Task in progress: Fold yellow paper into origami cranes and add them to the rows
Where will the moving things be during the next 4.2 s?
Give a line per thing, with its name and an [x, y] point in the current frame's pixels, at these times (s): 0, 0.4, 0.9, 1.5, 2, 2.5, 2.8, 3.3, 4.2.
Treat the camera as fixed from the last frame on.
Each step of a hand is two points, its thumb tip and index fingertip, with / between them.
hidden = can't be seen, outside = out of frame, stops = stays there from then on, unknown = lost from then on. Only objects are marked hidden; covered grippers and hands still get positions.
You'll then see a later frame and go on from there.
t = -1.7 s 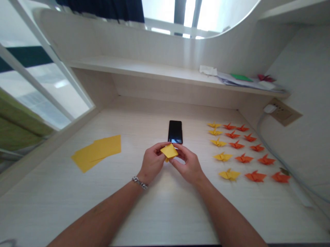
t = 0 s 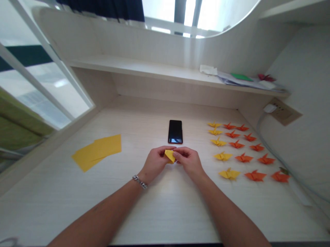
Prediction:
partly folded yellow origami paper: [170, 155] [169, 154] [171, 155] [171, 157] [173, 156] [172, 154] [172, 155] [172, 157] [173, 161]
left hand: [176, 158]/[177, 149] [173, 156]/[176, 148] [174, 155]/[175, 146] [175, 153]/[176, 150] [176, 154]/[178, 149] [177, 156]/[178, 148] [177, 157]/[178, 149] [177, 156]/[179, 153] [177, 163]/[178, 166]

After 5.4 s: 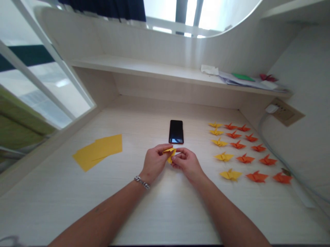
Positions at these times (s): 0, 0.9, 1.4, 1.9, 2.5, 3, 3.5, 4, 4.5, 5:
partly folded yellow origami paper: [171, 154] [172, 154] [177, 154] [180, 156] [177, 155] [177, 157] [175, 157] [175, 158] [176, 161] [179, 164]
left hand: [173, 152]/[174, 147] [175, 152]/[175, 147] [173, 149]/[177, 146] [177, 153]/[179, 151] [175, 151]/[177, 150] [178, 155]/[178, 152] [176, 153]/[177, 155] [177, 153]/[177, 156] [180, 156]/[179, 162] [181, 161]/[181, 165]
right hand: [172, 157]/[175, 152] [176, 153]/[176, 147] [179, 152]/[178, 150] [178, 154]/[178, 153] [177, 155]/[174, 152] [178, 152]/[174, 152] [177, 154]/[173, 154] [176, 155]/[173, 155] [178, 154]/[177, 151] [180, 152]/[180, 152]

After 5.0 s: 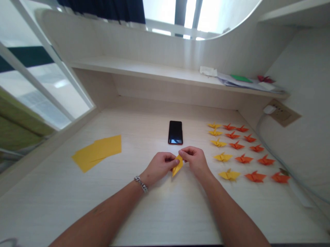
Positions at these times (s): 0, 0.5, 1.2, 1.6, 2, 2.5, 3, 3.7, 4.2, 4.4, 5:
partly folded yellow origami paper: [178, 165] [175, 159] [178, 154] [178, 154] [178, 153] [179, 152] [180, 151] [181, 151] [180, 152] [180, 152] [175, 155]
left hand: [180, 162]/[180, 165] [178, 154]/[178, 155] [177, 154]/[177, 150] [178, 156]/[177, 151] [178, 156]/[176, 149] [180, 158]/[177, 151] [181, 160]/[178, 151] [180, 161]/[180, 164] [182, 168]/[179, 168] [178, 159]/[178, 155] [173, 153]/[173, 151]

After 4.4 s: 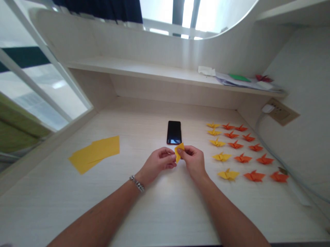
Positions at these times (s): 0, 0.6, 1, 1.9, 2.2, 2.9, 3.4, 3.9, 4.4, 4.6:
partly folded yellow origami paper: [178, 152] [173, 156] [172, 157] [176, 155] [176, 157] [172, 160] [174, 157] [174, 161] [173, 156] [175, 152]
left hand: [177, 159]/[177, 156] [172, 154]/[171, 151] [173, 153]/[172, 149] [175, 156]/[176, 159] [173, 155]/[173, 159] [173, 155]/[171, 157] [175, 154]/[173, 158] [174, 155]/[174, 157] [171, 151]/[172, 149] [173, 154]/[173, 148]
right hand: [179, 150]/[178, 149] [177, 154]/[176, 151] [175, 156]/[177, 154] [178, 151]/[177, 153] [177, 151]/[177, 154] [173, 155]/[173, 158] [176, 153]/[175, 155] [175, 155]/[174, 157] [175, 154]/[174, 153] [177, 151]/[178, 150]

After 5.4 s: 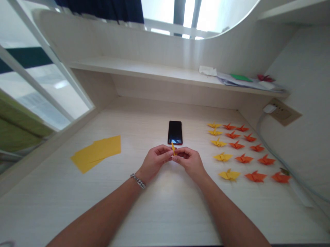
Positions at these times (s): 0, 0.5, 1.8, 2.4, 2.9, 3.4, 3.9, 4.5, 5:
partly folded yellow origami paper: [174, 150] [173, 151] [174, 150] [175, 149] [173, 153] [171, 155] [173, 158] [173, 161] [176, 161]
left hand: [174, 153]/[173, 153] [173, 154]/[172, 152] [174, 154]/[171, 151] [177, 157]/[174, 154] [173, 153]/[172, 151] [172, 150]/[171, 149] [174, 154]/[172, 152] [175, 156]/[173, 153] [177, 157]/[177, 158]
right hand: [173, 159]/[174, 153] [175, 156]/[174, 153] [178, 153]/[176, 151] [179, 152]/[179, 150] [177, 154]/[176, 152] [176, 156]/[173, 155] [176, 153]/[176, 151] [175, 155]/[176, 155] [179, 151]/[179, 154]

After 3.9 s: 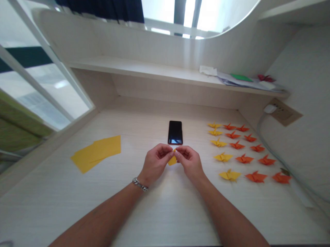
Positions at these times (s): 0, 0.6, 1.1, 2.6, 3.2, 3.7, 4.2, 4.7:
partly folded yellow origami paper: [173, 158] [173, 161] [176, 161] [172, 151] [170, 158] [175, 149] stops
left hand: [174, 154]/[172, 152] [175, 156]/[173, 154] [177, 158]/[177, 158] [175, 153]/[175, 154] [172, 151]/[171, 154] [175, 155]/[172, 147] [175, 154]/[173, 149] [174, 154]/[176, 153]
right hand: [176, 154]/[176, 151] [175, 155]/[176, 155] [179, 151]/[179, 154] [175, 154]/[175, 158] [172, 157]/[173, 162] [179, 151]/[179, 146] [178, 152]/[179, 145] [181, 150]/[178, 153]

